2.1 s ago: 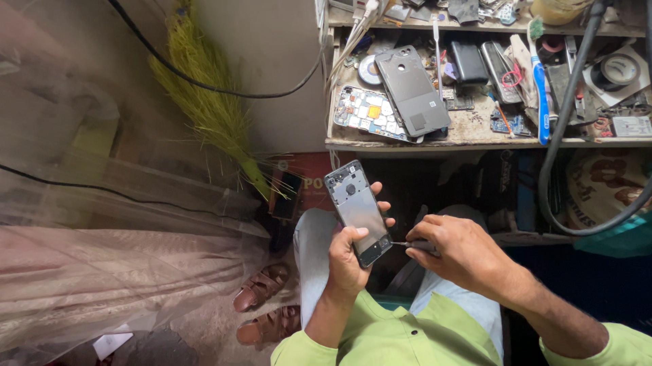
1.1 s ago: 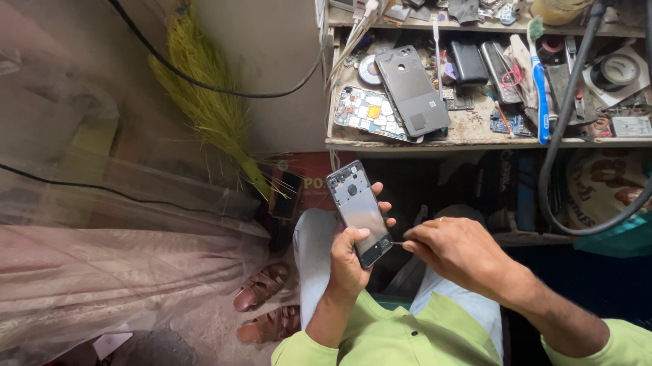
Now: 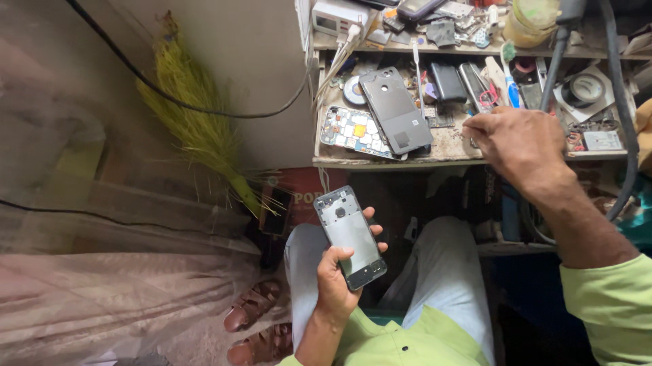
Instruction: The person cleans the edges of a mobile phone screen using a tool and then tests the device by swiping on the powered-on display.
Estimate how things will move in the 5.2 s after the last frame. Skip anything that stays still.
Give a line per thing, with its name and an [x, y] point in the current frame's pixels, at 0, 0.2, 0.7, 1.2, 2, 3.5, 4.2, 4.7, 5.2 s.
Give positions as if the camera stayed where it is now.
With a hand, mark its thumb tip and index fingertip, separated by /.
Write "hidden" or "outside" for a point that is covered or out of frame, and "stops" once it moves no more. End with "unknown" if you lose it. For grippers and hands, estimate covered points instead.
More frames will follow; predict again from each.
smartphone without back cover: [350, 238] [349, 240] [357, 249] [352, 240] [350, 242] [363, 251] [365, 259] [375, 249] [382, 217]
small silver screwdriver: hidden hidden [538, 78] [525, 113] stops
left hand: [348, 250]/[358, 207] [347, 254]/[356, 210] [354, 260]/[369, 218] [346, 249]/[362, 212] [346, 255]/[362, 215] [364, 262]/[379, 228] [360, 267]/[382, 235] [347, 239]/[394, 224] [373, 202]/[381, 191]
right hand: [469, 133]/[471, 125] [505, 108]/[504, 94] [518, 93]/[552, 60] [406, 252]/[407, 243] [391, 277]/[388, 270] [395, 278]/[402, 279] [429, 265]/[428, 261] [405, 273]/[395, 269] [419, 260]/[404, 247]

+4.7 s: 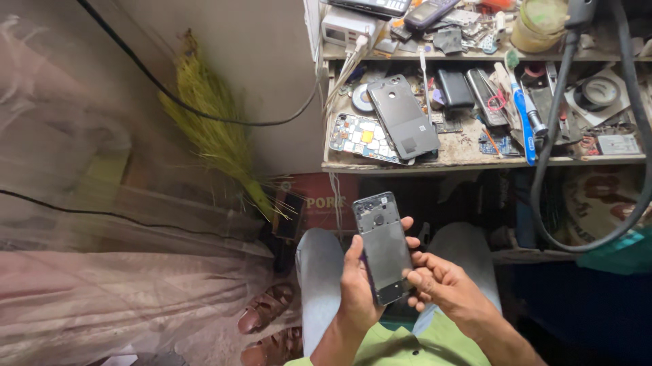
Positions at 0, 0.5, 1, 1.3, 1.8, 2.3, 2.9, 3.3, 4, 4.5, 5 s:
smartphone without back cover: [384, 247] [391, 215] [397, 130] [398, 120] [398, 121] [391, 117] [392, 114] [372, 118] [388, 155] [391, 144] [393, 139]
thin metal pry tool: [425, 84] [425, 84] [425, 84] [425, 84] [425, 84] [425, 84] [425, 84] [425, 84] [461, 111] [497, 137] [506, 153]
left hand: [355, 237]/[403, 222] [381, 200]/[389, 189] [424, 131]/[401, 99] [426, 122]/[403, 91] [422, 122]/[403, 95] [410, 115]/[395, 93] [418, 112]/[395, 86] [395, 122]/[376, 88] [415, 157]/[384, 115] [404, 130]/[393, 113] [414, 129]/[392, 104]
right hand: [414, 272]/[404, 268] [428, 259]/[413, 246] [440, 170]/[427, 145] [432, 120]/[421, 100] [426, 126]/[418, 103] [425, 159]/[413, 134] [424, 158]/[412, 138] [457, 129]/[455, 117] [472, 56]/[477, 62] [469, 144]/[466, 139] [451, 154]/[454, 150]

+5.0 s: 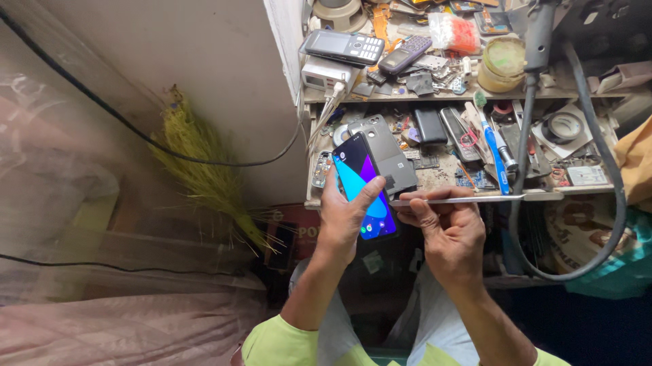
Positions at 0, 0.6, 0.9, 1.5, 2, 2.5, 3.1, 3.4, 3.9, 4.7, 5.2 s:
smartphone without back cover: [364, 187] [361, 191] [361, 197] [375, 199] [421, 290] [418, 292] [407, 294] [407, 295] [391, 292] [380, 279] [410, 285]
thin metal pry tool: [469, 199] [463, 232] [487, 216] [438, 209] [463, 233] [468, 246] [466, 240] [463, 239] [467, 211] [423, 171] [423, 171]
left hand: [381, 179]/[361, 154] [384, 185]/[348, 154] [382, 192]/[356, 162] [381, 197]/[361, 168] [425, 294]/[426, 257] [412, 308]/[412, 283] [396, 318]/[402, 282] [392, 316]/[402, 282] [377, 308]/[379, 276] [368, 293]/[369, 268] [409, 311]/[399, 272]
right hand: [417, 202]/[421, 197] [405, 215]/[418, 207] [430, 212]/[435, 206] [402, 248]/[404, 238] [463, 267]/[457, 257] [459, 281]/[452, 273] [456, 276]/[448, 270] [453, 273]/[444, 268] [470, 228]/[461, 214] [417, 245]/[423, 225] [420, 258]/[401, 262]

